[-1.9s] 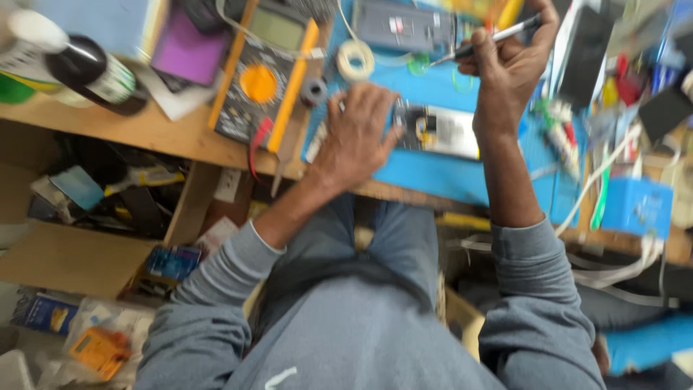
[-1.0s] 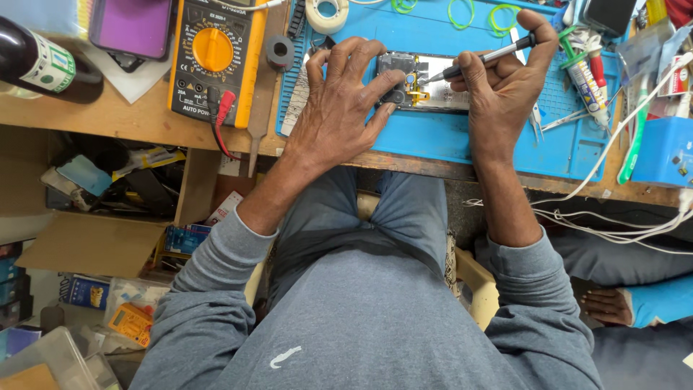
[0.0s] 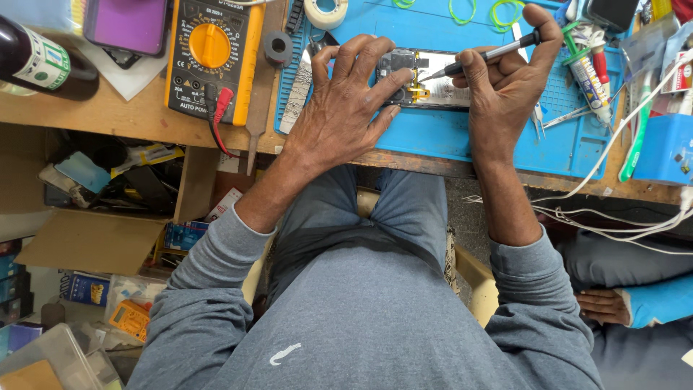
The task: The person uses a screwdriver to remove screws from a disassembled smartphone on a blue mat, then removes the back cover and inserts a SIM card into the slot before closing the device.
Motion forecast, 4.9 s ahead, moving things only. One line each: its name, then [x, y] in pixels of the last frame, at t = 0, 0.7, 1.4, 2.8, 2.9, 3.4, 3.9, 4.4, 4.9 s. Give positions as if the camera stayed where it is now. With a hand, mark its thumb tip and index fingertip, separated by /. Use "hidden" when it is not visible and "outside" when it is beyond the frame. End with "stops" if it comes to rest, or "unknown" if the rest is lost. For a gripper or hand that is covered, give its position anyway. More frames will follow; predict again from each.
black and silver precision screwdriver: [482, 57] [486, 56] [484, 54] [441, 45] [448, 47] [449, 50] [451, 50] [445, 44] outside
left hand: [397, 113]/[406, 74] [400, 114]/[409, 73] [398, 110]/[401, 65] [390, 108]/[382, 36] [391, 109]/[384, 38] [391, 113]/[397, 50] [399, 109]/[404, 67] [400, 105]/[407, 55] [410, 102]/[410, 61]
right hand: [462, 51]/[527, 18] [469, 48]/[537, 16] [462, 54]/[524, 20] [414, 57]/[446, 6] [415, 61]/[452, 7] [416, 69]/[458, 12] [427, 59]/[470, 4] [428, 51]/outside outside

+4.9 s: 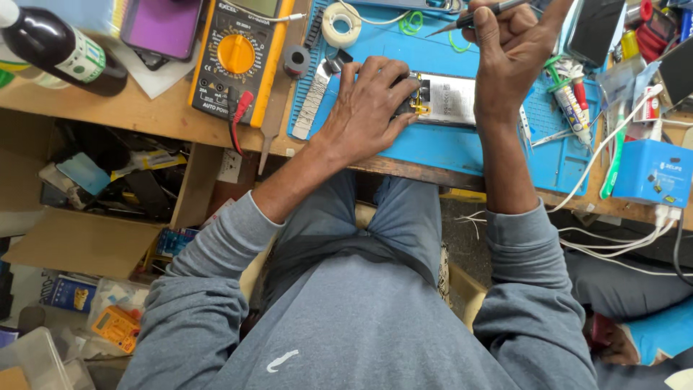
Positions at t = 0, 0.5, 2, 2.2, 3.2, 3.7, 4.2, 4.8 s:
black and silver precision screwdriver: [480, 15] [476, 28] outside outside [479, 75] [478, 75] [477, 76] [448, 68]
left hand: [414, 120]/[415, 84] [413, 106]/[410, 100] [407, 145]/[414, 107] [407, 144]/[413, 107] stops
right hand: [481, 13]/outside [473, 35]/outside outside outside [469, 71]/[519, 43] [469, 71]/[520, 43] [469, 72]/[519, 44] [424, 75]/[455, 27]

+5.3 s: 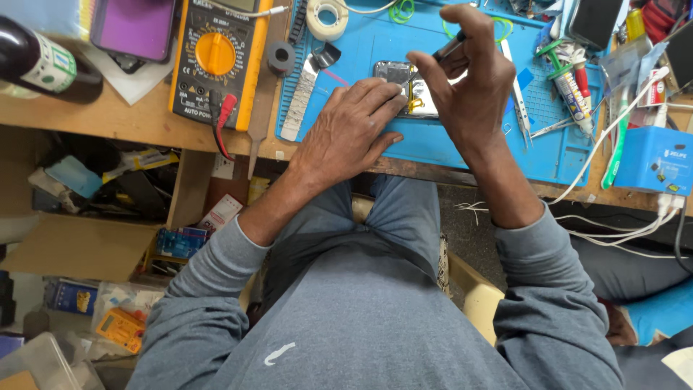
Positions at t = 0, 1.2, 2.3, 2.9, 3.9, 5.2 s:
black and silver precision screwdriver: [444, 51] [431, 46] [537, 135] [534, 138] [528, 144] [493, 112]
left hand: [400, 140]/[401, 96] [397, 137]/[399, 91] [406, 156]/[412, 89] [390, 124]/[405, 46] [378, 123]/[388, 75] [498, 163]/[521, 132]
right hand: [415, 55]/[447, 8] [409, 49]/outside [542, 118]/[603, 103] [537, 118]/[589, 97] [538, 120]/[590, 102] [501, 103]/[510, 82]

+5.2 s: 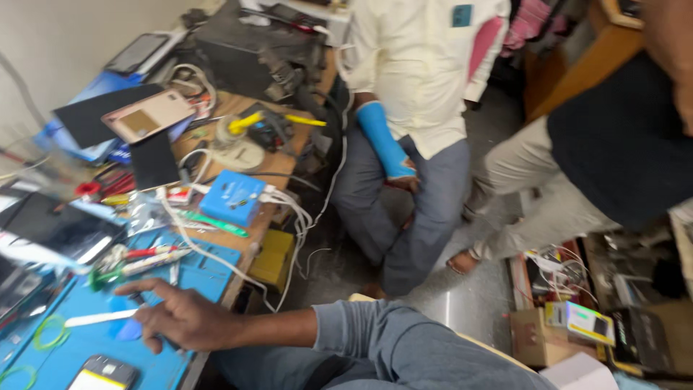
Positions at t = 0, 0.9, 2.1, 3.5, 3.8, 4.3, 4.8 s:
black and silver precision screwdriver: [152, 319] outside outside [178, 282] [179, 281] [144, 276] [109, 284]
left hand: [209, 312]/[186, 286] [344, 339]/[340, 319] unknown
right hand: [138, 318]/[127, 299] outside outside [169, 289]/[175, 238] [170, 287]/[178, 237] [134, 286]/[136, 229] [99, 295]/[96, 246]

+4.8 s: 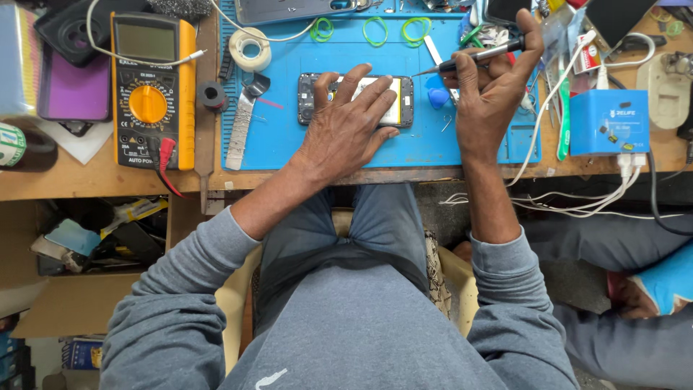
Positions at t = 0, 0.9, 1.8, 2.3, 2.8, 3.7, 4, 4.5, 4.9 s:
black and silver precision screwdriver: [474, 58] [466, 64] [464, 66] [464, 67] [462, 67] [428, 45] [428, 46] [428, 47] [424, 55]
right hand: [458, 55]/[522, 23] [450, 66]/[509, 31] [446, 63]/[502, 32] [445, 65]/[504, 34] [445, 69]/[500, 38] [409, 51]/[424, 13] [407, 53]/[424, 3] [409, 55]/outside [411, 67]/[434, 17]

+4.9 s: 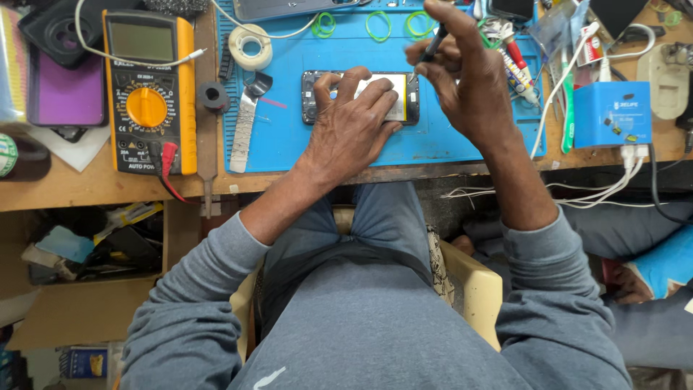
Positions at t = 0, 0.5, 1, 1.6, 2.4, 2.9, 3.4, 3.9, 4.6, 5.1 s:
black and silver precision screwdriver: [431, 50] [428, 46] [441, 39] [504, 77] [498, 96] [485, 72] [481, 74] stops
left hand: [397, 127]/[392, 96] [398, 127]/[394, 95] [400, 125]/[393, 98] [401, 124]/[398, 91] [382, 115]/[395, 96] [387, 121]/[393, 103] [385, 118]/[395, 101] [397, 124]/[403, 102] [408, 134]/[411, 102] [398, 132]/[392, 108]
right hand: [417, 62]/[444, 10] [404, 63]/[439, 9] [419, 52]/outside [472, 81]/[566, 49] [473, 93]/[560, 66] [460, 66]/[529, 35] [459, 72]/[526, 35] [464, 73]/[527, 39] [460, 72]/[525, 36] [458, 74]/[525, 43]

